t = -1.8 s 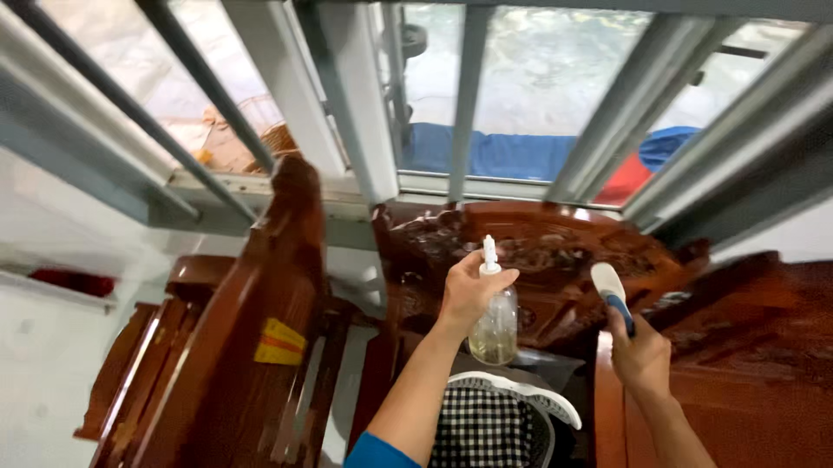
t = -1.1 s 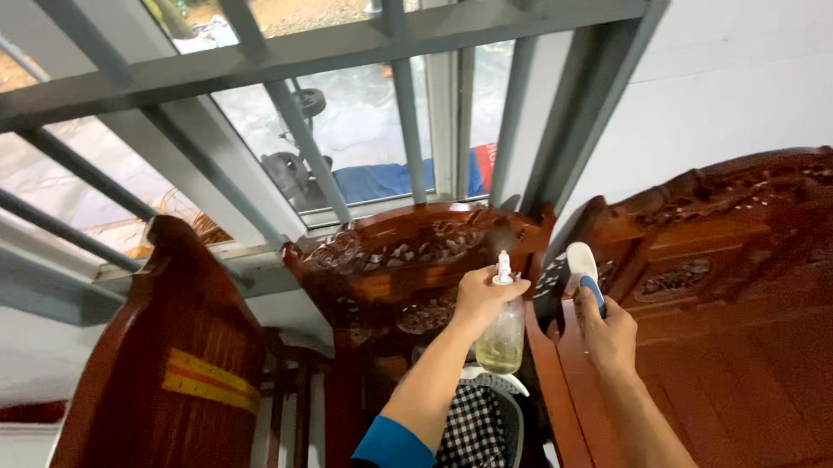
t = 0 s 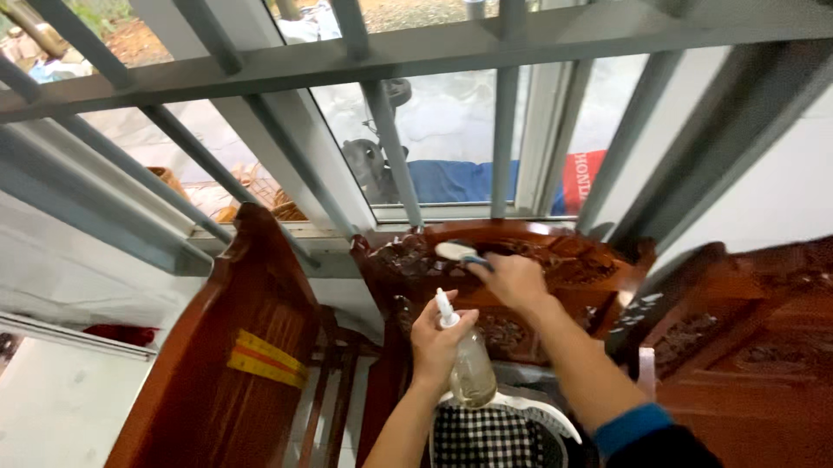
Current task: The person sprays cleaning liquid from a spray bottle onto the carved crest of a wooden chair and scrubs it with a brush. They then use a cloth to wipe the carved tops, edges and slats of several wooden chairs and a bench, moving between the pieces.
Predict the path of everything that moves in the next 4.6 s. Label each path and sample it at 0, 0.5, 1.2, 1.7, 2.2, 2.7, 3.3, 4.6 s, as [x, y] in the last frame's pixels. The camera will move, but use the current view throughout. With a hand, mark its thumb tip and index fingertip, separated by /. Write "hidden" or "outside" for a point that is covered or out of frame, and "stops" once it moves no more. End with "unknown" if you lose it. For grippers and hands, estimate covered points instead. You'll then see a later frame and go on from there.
clear spray bottle with white nozzle: [467, 360] [427, 359] [438, 365] [407, 365] [418, 383] [511, 376] [609, 360] [544, 361]
white scrub brush with blue handle: [471, 257] [493, 273] [513, 271] [431, 288] [459, 293] [624, 310] [714, 342] [610, 295]
left hand: [472, 316]/[457, 296] [435, 315]/[425, 297] [448, 325]/[441, 308] [400, 329]/[390, 309] [416, 339]/[410, 328] [518, 334]/[511, 317] [629, 312]/[613, 306] [543, 344]/[538, 341]
right hand: [470, 267]/[486, 263] [493, 287]/[515, 289] [513, 283]/[539, 286] [430, 298]/[456, 304] [459, 303]/[482, 306] [620, 319]/[647, 325] [709, 348]/[708, 366] [611, 310]/[645, 314]

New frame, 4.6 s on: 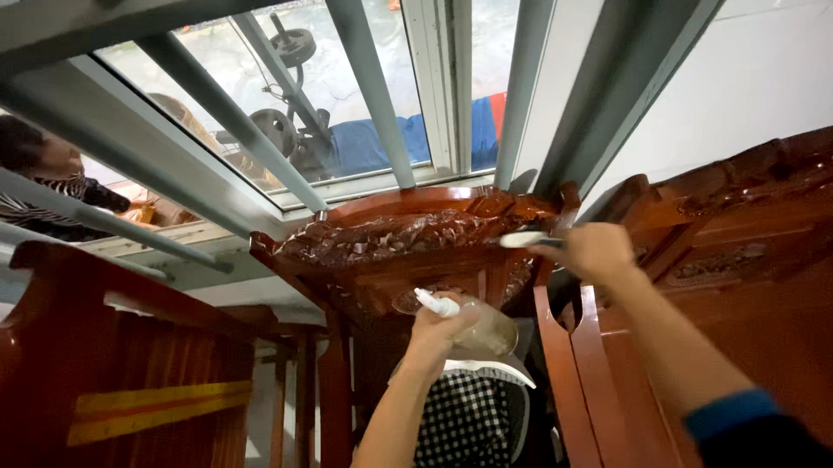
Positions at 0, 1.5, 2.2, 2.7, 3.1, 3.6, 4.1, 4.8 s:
clear spray bottle with white nozzle: [474, 325] [404, 363] [392, 368] [395, 363] [385, 370] [391, 368] [421, 340] [493, 309]
white scrub brush with blue handle: [539, 241] [526, 235] [435, 242] [434, 243] [455, 237] [449, 240] [452, 252] [556, 228]
left hand: [470, 308]/[466, 305] [400, 324]/[381, 293] [390, 332]/[378, 303] [392, 327]/[383, 299] [382, 331]/[373, 307] [392, 330]/[382, 304] [435, 309]/[412, 269] [524, 274]/[510, 249]
right hand: [540, 257]/[573, 254] [519, 245]/[552, 245] [430, 254]/[470, 250] [433, 253]/[480, 256] [452, 248]/[495, 253] [441, 249]/[491, 256] [446, 265]/[487, 280] [561, 241]/[554, 264]

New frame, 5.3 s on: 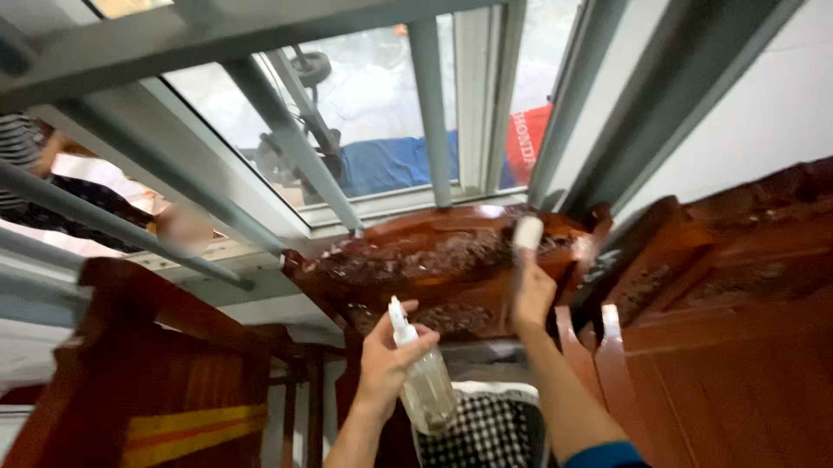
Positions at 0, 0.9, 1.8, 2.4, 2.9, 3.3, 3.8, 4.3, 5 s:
clear spray bottle with white nozzle: [422, 378] [491, 388] [445, 376] [377, 387] [367, 395] [367, 382] [363, 387] [376, 385] [442, 341]
white scrub brush with blue handle: [525, 250] [573, 264] [509, 238] [386, 258] [382, 266] [351, 272] [365, 274] [373, 281] [538, 251]
left hand: [434, 336]/[417, 302] [514, 352]/[501, 318] [450, 333]/[427, 303] [377, 343]/[361, 317] [360, 348]/[356, 331] [358, 337]/[348, 321] [354, 345]/[348, 328] [370, 344]/[364, 328] [446, 299]/[437, 288]
right hand: [520, 242]/[504, 269] [567, 261]/[542, 284] [510, 241]/[496, 272] [382, 268]/[389, 276] [375, 272]/[391, 286] [354, 284]/[392, 290] [365, 284]/[393, 289] [367, 288]/[401, 293] [537, 261]/[565, 278]

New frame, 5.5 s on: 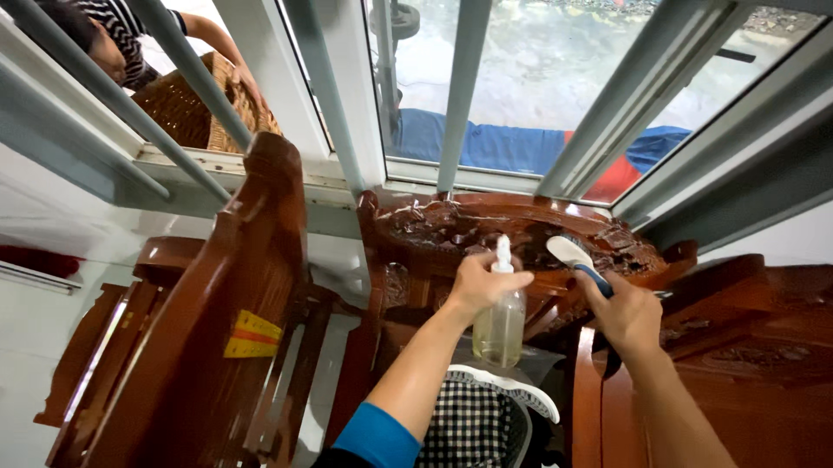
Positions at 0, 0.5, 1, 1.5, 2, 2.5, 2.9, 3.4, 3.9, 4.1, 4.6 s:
clear spray bottle with white nozzle: [500, 312] [472, 329] [444, 345] [448, 347] [441, 349] [404, 344] [404, 347] [433, 355] [534, 357] [553, 373] [586, 397]
white scrub brush with blue handle: [582, 264] [519, 240] [488, 252] [503, 247] [508, 249] [485, 244] [437, 233] [488, 222] [620, 267] [650, 304] [649, 298]
left hand: [526, 276]/[517, 260] [488, 289]/[473, 265] [454, 301]/[442, 280] [462, 307]/[450, 287] [453, 307]/[441, 289] [415, 301]/[404, 282] [413, 302]/[402, 283] [444, 310]/[434, 288] [561, 317]/[546, 284] [585, 336]/[568, 304] [612, 363]/[594, 334]
right hand: [581, 276]/[600, 291] [512, 252]/[541, 252] [487, 259]/[521, 270] [499, 258]/[530, 262] [505, 263]/[532, 261] [483, 257]/[513, 268] [433, 241]/[466, 253] [483, 228]/[512, 237] [620, 272]/[625, 297] [644, 299]/[647, 338] [646, 305]/[644, 321]

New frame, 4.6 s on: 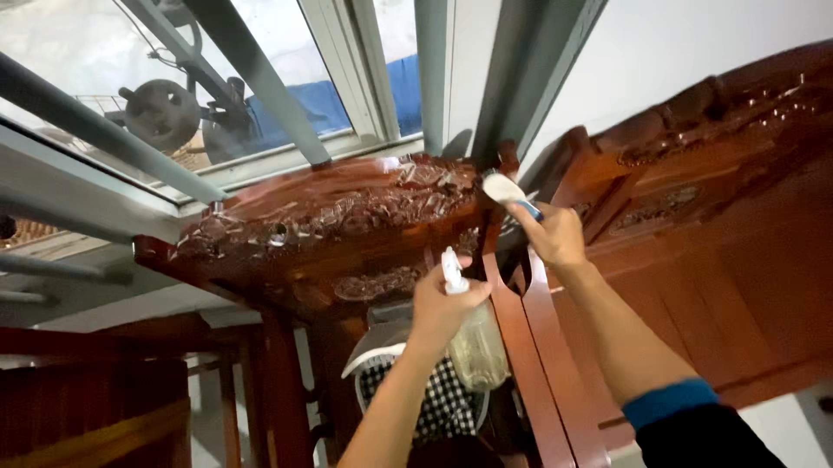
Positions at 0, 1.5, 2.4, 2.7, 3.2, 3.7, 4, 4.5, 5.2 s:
clear spray bottle with white nozzle: [474, 333] [359, 330] [306, 378] [285, 380] [294, 364] [300, 357] [306, 359] [296, 343] [340, 321]
white scrub brush with blue handle: [517, 200] [401, 240] [362, 248] [291, 260] [231, 255] [280, 257] [284, 242] [308, 231] [380, 246]
left hand: [485, 289]/[469, 263] [364, 289]/[351, 272] [306, 330]/[297, 313] [284, 331]/[274, 315] [288, 312]/[282, 300] [293, 310]/[285, 297] [299, 311]/[292, 299] [285, 303]/[279, 283] [334, 273]/[320, 252]
right hand: [512, 210]/[524, 223] [400, 251]/[434, 244] [354, 260]/[392, 248] [286, 271]/[320, 260] [230, 268]/[269, 259] [267, 262]/[304, 254] [280, 253]/[315, 244] [301, 238]/[339, 237] [375, 255]/[406, 255]

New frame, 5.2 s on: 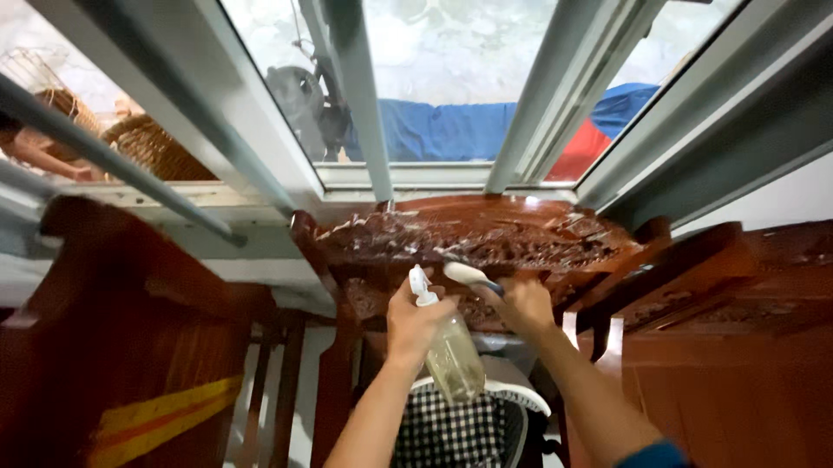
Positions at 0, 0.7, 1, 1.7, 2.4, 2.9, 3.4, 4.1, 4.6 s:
clear spray bottle with white nozzle: [446, 347] [572, 349] [526, 348] [533, 363] [554, 363] [462, 361] [399, 380] [355, 376] [381, 387]
white scrub brush with blue handle: [479, 281] [638, 272] [553, 272] [579, 279] [548, 293] [467, 247] [414, 277] [331, 255] [465, 265]
left hand: [455, 300]/[437, 273] [607, 312]/[589, 299] [554, 310]/[540, 293] [557, 315]/[545, 300] [572, 320]/[561, 306] [472, 311]/[459, 298] [406, 326]/[395, 315] [358, 319]/[350, 312] [386, 330]/[375, 322]
right hand: [475, 288]/[501, 296] [631, 277]/[611, 298] [553, 278]/[551, 289] [570, 287]/[559, 305] [552, 297]/[545, 308] [458, 274]/[464, 283] [407, 285]/[429, 289] [330, 271]/[367, 276] [455, 281]/[494, 289]

